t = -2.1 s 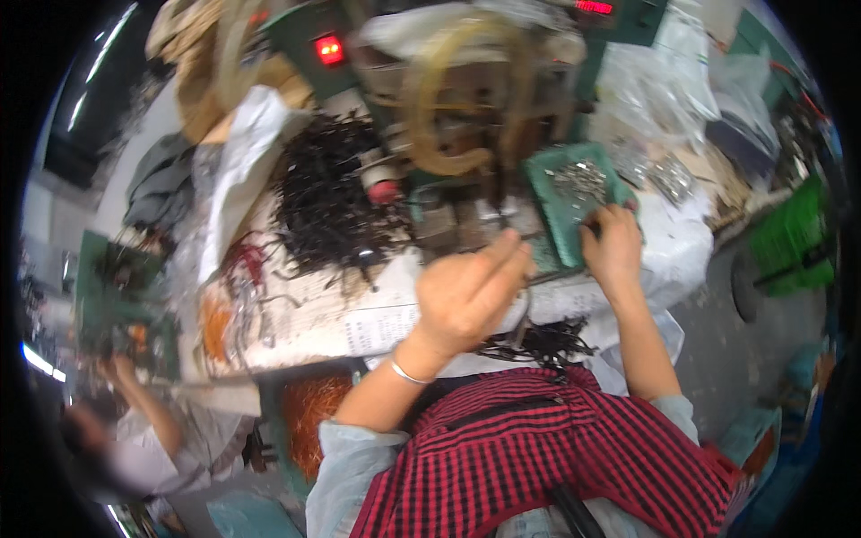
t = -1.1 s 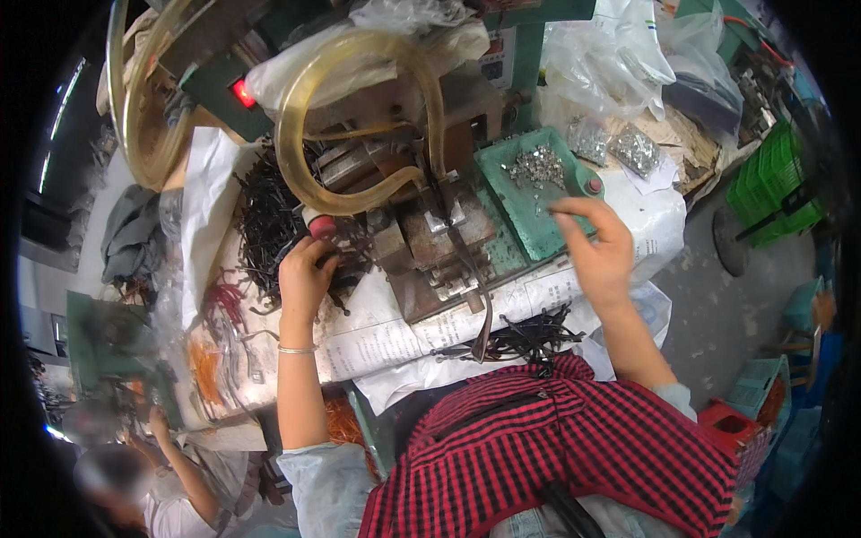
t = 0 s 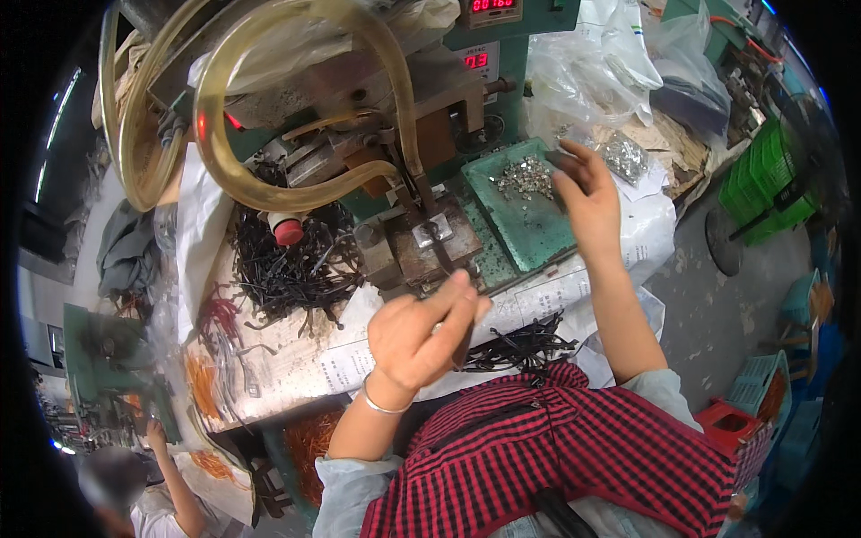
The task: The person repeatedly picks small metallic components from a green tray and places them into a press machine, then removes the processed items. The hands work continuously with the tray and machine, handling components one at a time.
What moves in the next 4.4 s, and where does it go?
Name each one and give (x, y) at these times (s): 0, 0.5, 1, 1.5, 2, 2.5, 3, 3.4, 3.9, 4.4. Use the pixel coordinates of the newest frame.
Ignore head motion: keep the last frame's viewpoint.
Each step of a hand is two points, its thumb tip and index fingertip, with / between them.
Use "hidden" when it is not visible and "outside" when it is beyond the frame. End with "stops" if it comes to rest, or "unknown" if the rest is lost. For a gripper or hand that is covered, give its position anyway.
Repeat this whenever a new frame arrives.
dark strap: (449, 269) (453, 270) (471, 296) (471, 296) (471, 296) hidden hidden hidden hidden hidden
dark strap: hidden hidden hidden (283, 253) (267, 292) (268, 321) (272, 284) (252, 274) (469, 311) (481, 319)
small metal piece: hidden hidden (525, 193) (575, 226) (480, 190) hidden hidden hidden hidden hidden
left hand: (474, 295)/(469, 285) (480, 302)/(474, 294) (287, 250)/(282, 243) (281, 266)/(278, 260) (279, 280)/(281, 279) (299, 291)/(291, 279) (292, 251)/(281, 243) (293, 238)/(283, 224) (463, 282)/(466, 277) (468, 286)/(467, 275)
right hand: (551, 177)/(560, 142) (535, 227)/(540, 220) (536, 200)/(529, 190) (577, 237)/(577, 226) (487, 201)/(477, 183) (438, 222)/(442, 169) (437, 227)/(440, 175) (435, 227)/(429, 170) (552, 223)/(531, 203) (537, 226)/(538, 218)

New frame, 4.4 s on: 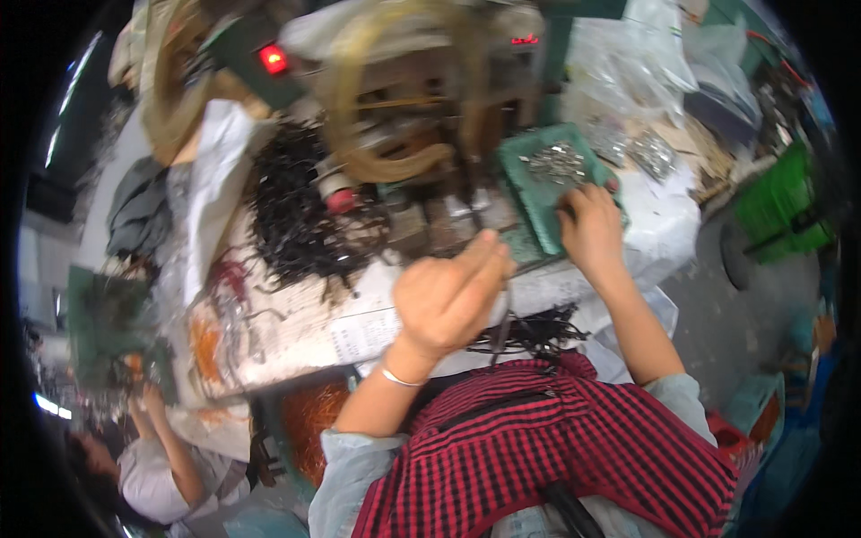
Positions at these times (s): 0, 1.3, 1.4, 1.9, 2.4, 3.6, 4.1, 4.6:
dark strap: (507, 299) (501, 276) (501, 276) hidden hidden hidden hidden hidden
dark strap: hidden hidden hidden (391, 296) (488, 271) (504, 277) (504, 277) hidden
dark strap: hidden hidden hidden hidden hidden hidden (294, 218) (279, 260)
small metal piece: hidden hidden hidden hidden hidden (616, 224) (549, 180) hidden
left hand: (496, 263)/(499, 251) (339, 228)/(341, 216) (340, 221)/(338, 213) (366, 253)/(395, 248) (484, 250)/(514, 261) (315, 219)/(311, 217) (293, 216)/(297, 210) (299, 249)/(296, 232)
right hand: (565, 212)/(567, 204) (502, 179)/(498, 162) (485, 190)/(492, 164) (508, 206)/(495, 158) (592, 177)/(588, 165) (622, 232)/(621, 222) (563, 187)/(550, 179) (468, 198)/(482, 146)

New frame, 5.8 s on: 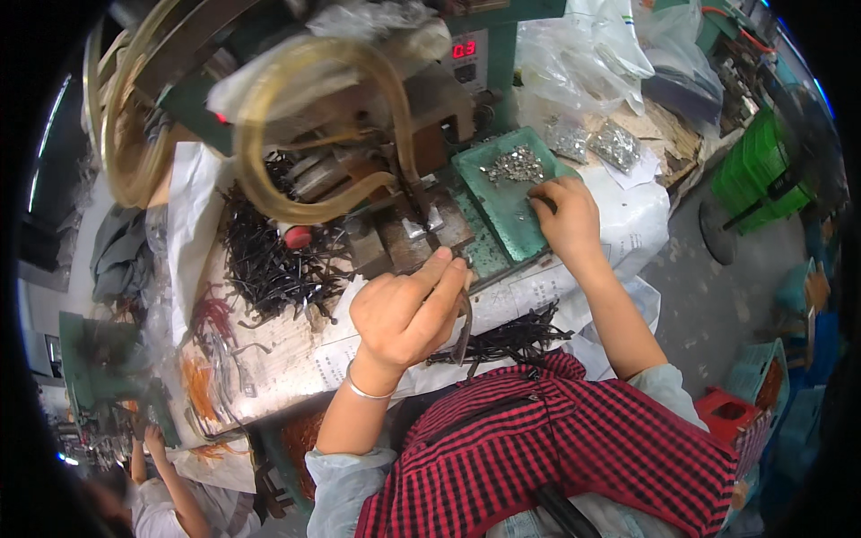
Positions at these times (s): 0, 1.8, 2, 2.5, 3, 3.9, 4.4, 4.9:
dark strap: hidden hidden (462, 310) (469, 302) (464, 286) (464, 286) hidden hidden
dark strap: hidden hidden hidden hidden hidden (299, 266) (439, 249) (466, 295)
small metal piece: hidden hidden hidden hidden (522, 185) (433, 182) hidden hidden
left hand: (450, 274)/(460, 263) (366, 282)/(354, 275) (457, 276)/(454, 270) (463, 271)/(462, 263) (283, 272)/(281, 266) (301, 251)/(310, 260) (451, 278)/(445, 270) (460, 270)/(460, 263)
right hand: (536, 202)/(538, 192) (434, 235)/(437, 174) (471, 214)/(458, 149) (532, 215)/(531, 207) (534, 191)/(529, 180) (440, 205)/(446, 180) (449, 232)/(447, 159) (541, 218)/(542, 209)

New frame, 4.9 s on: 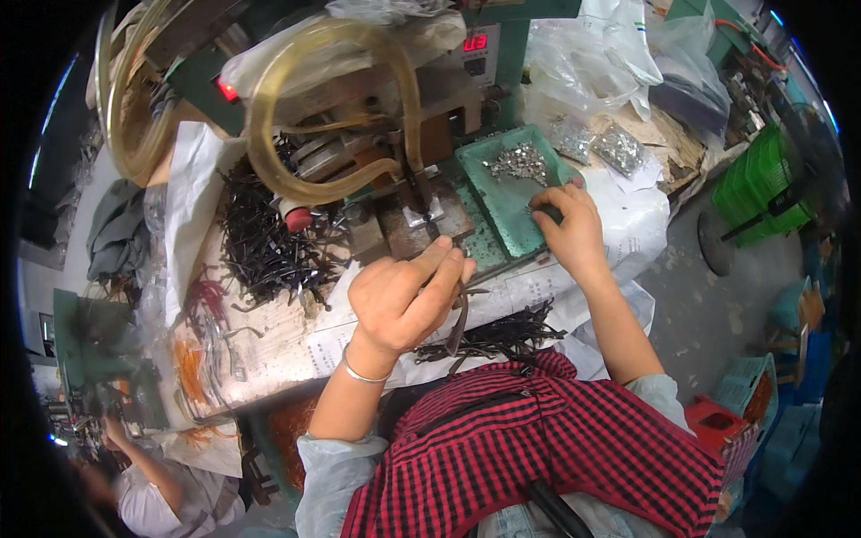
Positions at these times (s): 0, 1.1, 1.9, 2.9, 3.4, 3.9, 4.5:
dark strap: hidden (269, 250) (346, 326) (456, 276) (456, 276) (456, 276) hidden
dark strap: hidden hidden hidden hidden hidden (315, 249) (329, 308)
small metal piece: hidden hidden hidden hidden (575, 206) (434, 175) hidden
left hand: (458, 262)/(458, 255) (278, 245)/(271, 231) (379, 288)/(373, 285) (342, 333)/(333, 329) (315, 249)/(312, 251) (322, 249)/(320, 244) (365, 256)/(359, 251)
right hand: (541, 216)/(542, 207) (576, 215)/(577, 205) (429, 233)/(445, 155) (548, 202)/(546, 189) (582, 215)/(578, 205) (441, 193)/(449, 157) (438, 251)/(445, 155)

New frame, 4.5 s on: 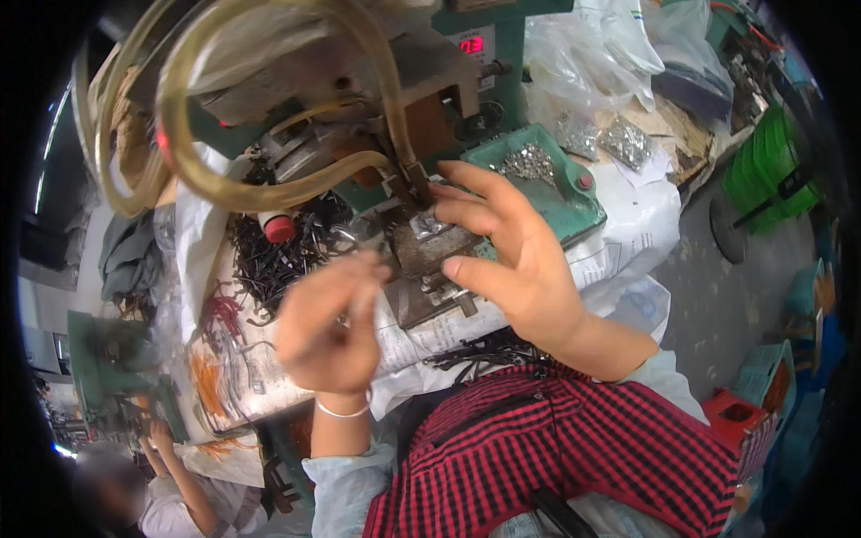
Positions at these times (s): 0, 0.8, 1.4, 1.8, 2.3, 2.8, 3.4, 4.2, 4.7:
dark strap: (336, 330) (464, 285) (464, 285) (464, 285) hidden hidden hidden hidden hidden
dark strap: hidden hidden hidden (276, 256) (273, 324) (470, 302) (465, 286) stops
small metal piece: hidden hidden (555, 197) (481, 197) hidden hidden hidden hidden hidden
small metal piece: hidden hidden hidden hidden hidden hidden hidden (543, 208) (438, 184)
left hand: (370, 274)/(363, 270) (457, 322)/(455, 307) (338, 266)/(339, 254) (283, 255)/(281, 247) (279, 306)/(277, 298) (468, 268)/(466, 271) (433, 325)/(433, 314) (283, 269)/(281, 258) (305, 275)/(312, 273)
right hand: (443, 264)/(444, 165) (553, 207)/(556, 202) (563, 205)/(563, 196) (497, 205)/(494, 189) (430, 230)/(439, 171) (553, 184)/(543, 169) (550, 201)/(551, 190) (554, 217)/(549, 206) (443, 205)/(454, 170)

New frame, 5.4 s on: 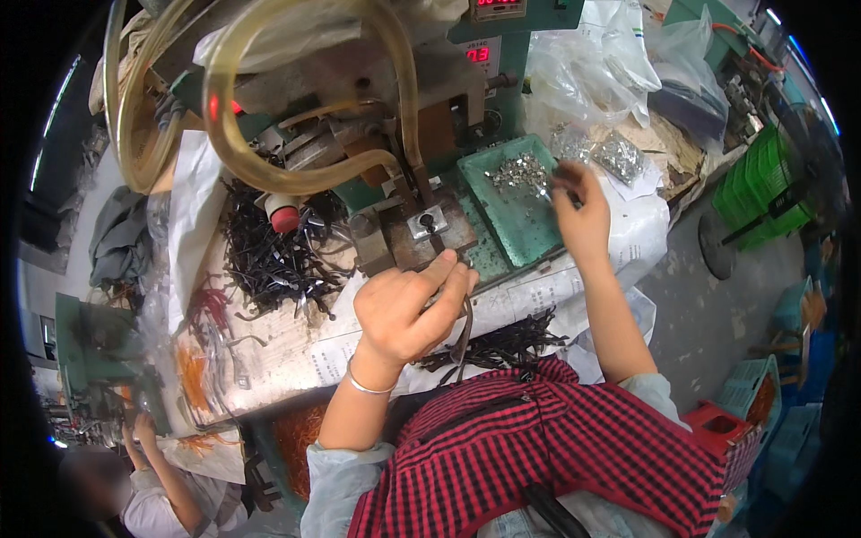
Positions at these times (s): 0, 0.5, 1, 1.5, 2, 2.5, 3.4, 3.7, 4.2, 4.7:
dark strap: hidden hidden hidden hidden (346, 335) (466, 296) stops
dark strap: hidden hidden hidden hidden hidden hidden hidden (305, 257) (283, 264) (466, 302)
small metal piece: hidden hidden (531, 205) (445, 189) hidden hidden hidden hidden hidden hidden
left hand: (466, 273)/(461, 270) (389, 337)/(379, 338) (317, 225)/(309, 224) (330, 227)/(307, 229) (364, 294)/(363, 282) (451, 279)/(459, 270) (325, 249)/(311, 253) (304, 264)/(306, 255) (288, 258)/(288, 255) (453, 293)/(466, 282)
right hand: (552, 193)/(554, 166) (545, 211)/(546, 205) (538, 213)/(538, 202) (462, 201)/(459, 187) (440, 244)/(443, 180) (552, 197)/(551, 183) (550, 211)/(549, 203) (539, 219)/(536, 208) (432, 213)/(449, 165) (508, 200)/(494, 186)

